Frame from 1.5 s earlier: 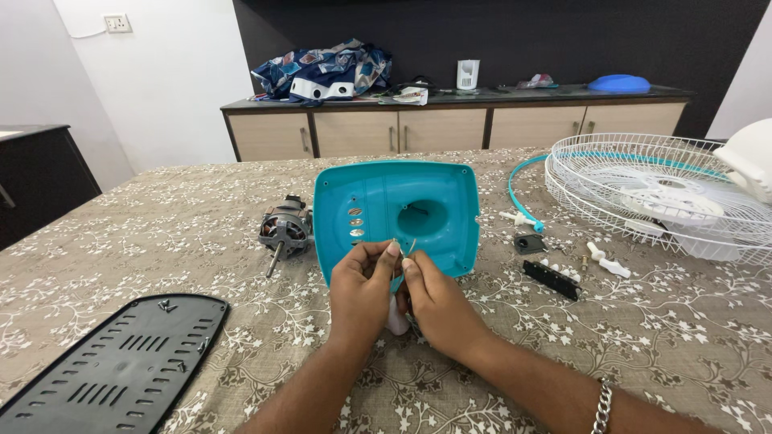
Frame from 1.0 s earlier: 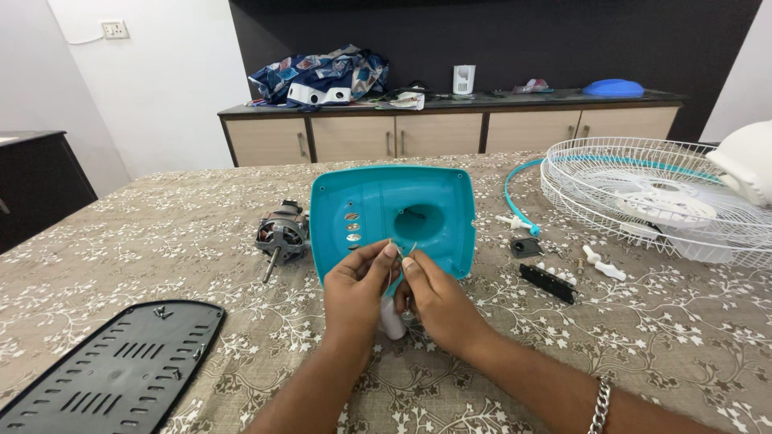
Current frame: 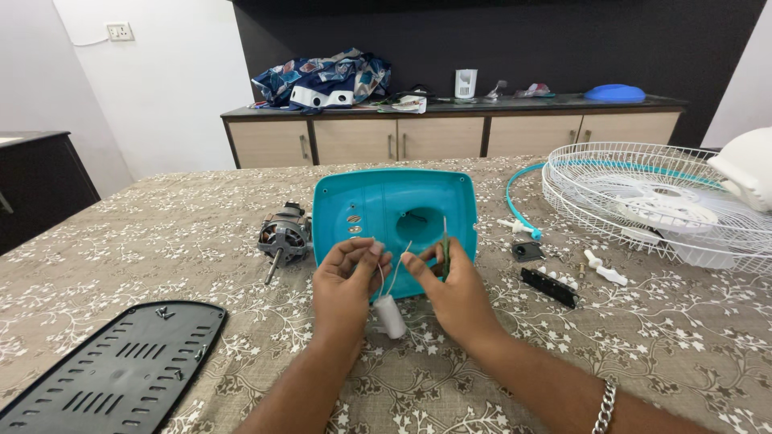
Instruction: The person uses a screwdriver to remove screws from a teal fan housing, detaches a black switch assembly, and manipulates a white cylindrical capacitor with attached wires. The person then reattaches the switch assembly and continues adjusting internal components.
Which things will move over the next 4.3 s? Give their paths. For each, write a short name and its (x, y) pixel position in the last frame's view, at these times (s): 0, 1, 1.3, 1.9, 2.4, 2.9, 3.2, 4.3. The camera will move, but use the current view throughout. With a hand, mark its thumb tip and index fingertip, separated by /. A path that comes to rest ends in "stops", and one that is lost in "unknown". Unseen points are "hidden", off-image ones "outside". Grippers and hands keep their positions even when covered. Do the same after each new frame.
green-handled screwdriver: (445, 253) (437, 259) (415, 260) (406, 266) stops
left hand: (374, 249)/(373, 242) (399, 259)/(407, 260) (390, 254)/(389, 258) (392, 257)/(398, 257) stops
right hand: (408, 259)/(431, 265) (403, 266)/(427, 271) (419, 261)/(408, 280) (410, 267)/(400, 290) stops

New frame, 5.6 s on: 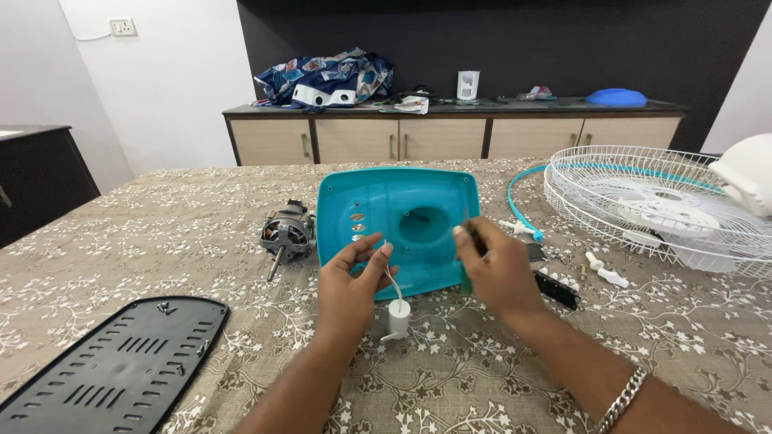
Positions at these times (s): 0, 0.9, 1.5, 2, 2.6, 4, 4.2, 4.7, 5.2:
white cylindrical capacitor with wires: (399, 318) (393, 315) (433, 254) (431, 258) (435, 250) (412, 281) (413, 283) (414, 285) (421, 268)
left hand: (386, 250)/(385, 242) (385, 248)/(380, 245) (401, 257)/(385, 237) (414, 275)/(408, 276) (173, 354)/(164, 348) (418, 249)/(427, 207) (425, 252)/(429, 195) (412, 284)/(405, 242) (412, 265)/(408, 246)
right hand: (458, 232)/(459, 242) (410, 293)/(420, 261) (425, 258)/(425, 253) (427, 253)/(452, 240) (430, 251)/(432, 239) (427, 247)/(409, 250) (434, 245)/(417, 244) (420, 218)/(410, 211) (422, 218)/(414, 215)

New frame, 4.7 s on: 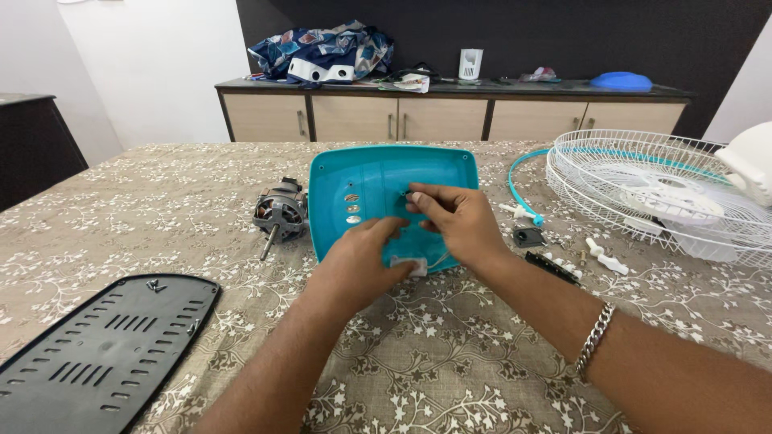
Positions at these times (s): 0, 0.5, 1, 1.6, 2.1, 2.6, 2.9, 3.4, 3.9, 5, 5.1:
white cylindrical capacitor with wires: (411, 266) (419, 249) (414, 209) (415, 211) (415, 211) (418, 209) (420, 209) (418, 206) (413, 205) stops
left hand: (409, 265)/(403, 222) (410, 246)/(406, 226) (407, 190)/(395, 175) (409, 208)/(405, 188) (406, 226)/(399, 190) (408, 224)/(407, 190) (412, 225)/(411, 190) (411, 225)/(408, 190) stops
right hand: (419, 198)/(409, 190) (421, 198)/(414, 195) (420, 213)/(420, 198) (421, 224)/(422, 199) (422, 224)/(423, 198) (427, 212)/(428, 194) (434, 195)/(429, 189) (426, 194)/(421, 189) (419, 196)/(417, 195) (412, 188)/(412, 193) (412, 189)/(412, 193)

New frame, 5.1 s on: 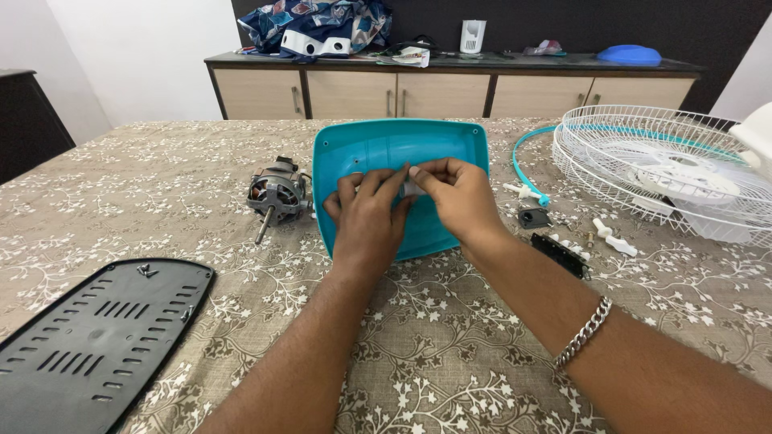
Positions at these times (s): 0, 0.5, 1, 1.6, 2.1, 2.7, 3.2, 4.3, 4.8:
green-handled screwdriver: hidden hidden hidden hidden (498, 251) (482, 198) (462, 131) (450, 182) (443, 176)
right hand: (415, 170)/(414, 174) (417, 171)/(412, 170) (421, 172)/(417, 171) (421, 172)/(416, 170) (479, 207)/(508, 213) (531, 194)/(542, 192) (447, 140)/(454, 126) (429, 189)/(436, 174) (424, 188)/(442, 157)

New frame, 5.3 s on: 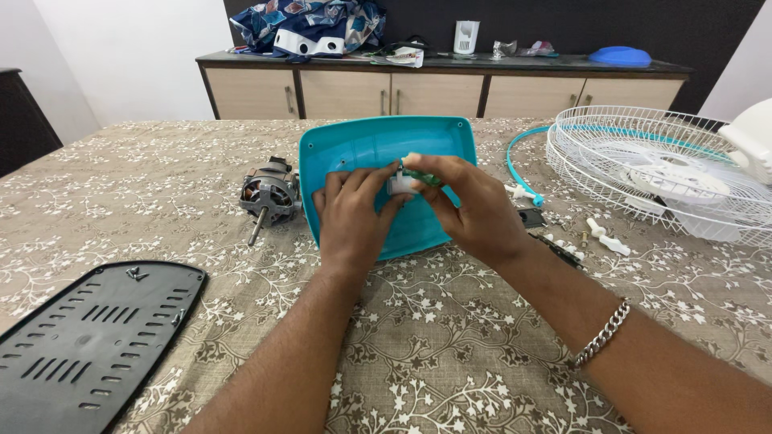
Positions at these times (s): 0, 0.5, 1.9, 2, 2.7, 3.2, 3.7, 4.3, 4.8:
green-handled screwdriver: (425, 177) hidden hidden (409, 170) (408, 171) (406, 171) (404, 171) (408, 170) (411, 169)
left hand: (408, 202)/(395, 165) (406, 199)/(393, 166) (406, 199)/(392, 168) (406, 200)/(394, 164) (402, 200)/(391, 162) (402, 200)/(388, 163) (358, 164)/(325, 140) (320, 163)/(316, 160) (310, 166)/(309, 167)
right hand: (419, 188)/(412, 152) (415, 186)/(402, 162) (414, 195)/(397, 173) (417, 190)/(395, 170) (420, 194)/(405, 157) (414, 195)/(398, 169) (427, 193)/(406, 161) (419, 191)/(409, 172) (425, 183)/(422, 162)

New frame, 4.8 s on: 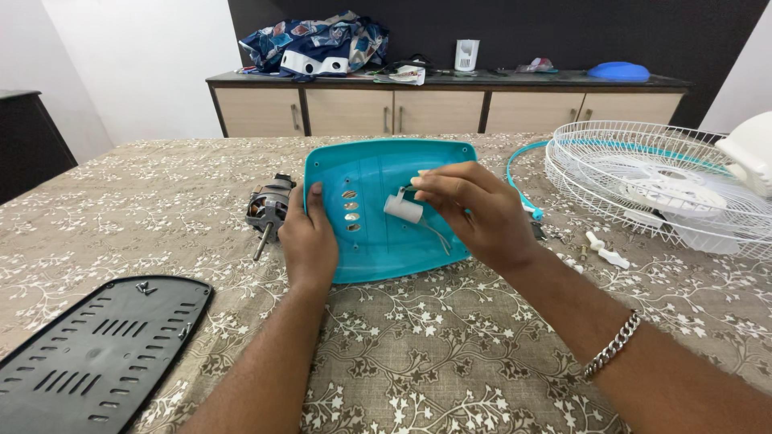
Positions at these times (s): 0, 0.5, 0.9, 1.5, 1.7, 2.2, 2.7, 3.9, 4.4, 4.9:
green-handled screwdriver: (411, 188) (423, 194) (432, 198) (426, 208) (427, 207) (427, 207) (426, 207) (427, 206) (420, 202) (412, 198)
right hand: (425, 201)/(422, 181) (409, 218)/(411, 199) (417, 208)/(447, 197) (412, 219)/(437, 212) (412, 217)/(440, 210) (412, 217)/(437, 209) (413, 217)/(438, 209) (413, 214)/(436, 207) (418, 217)/(402, 197) (424, 215)/(412, 183)

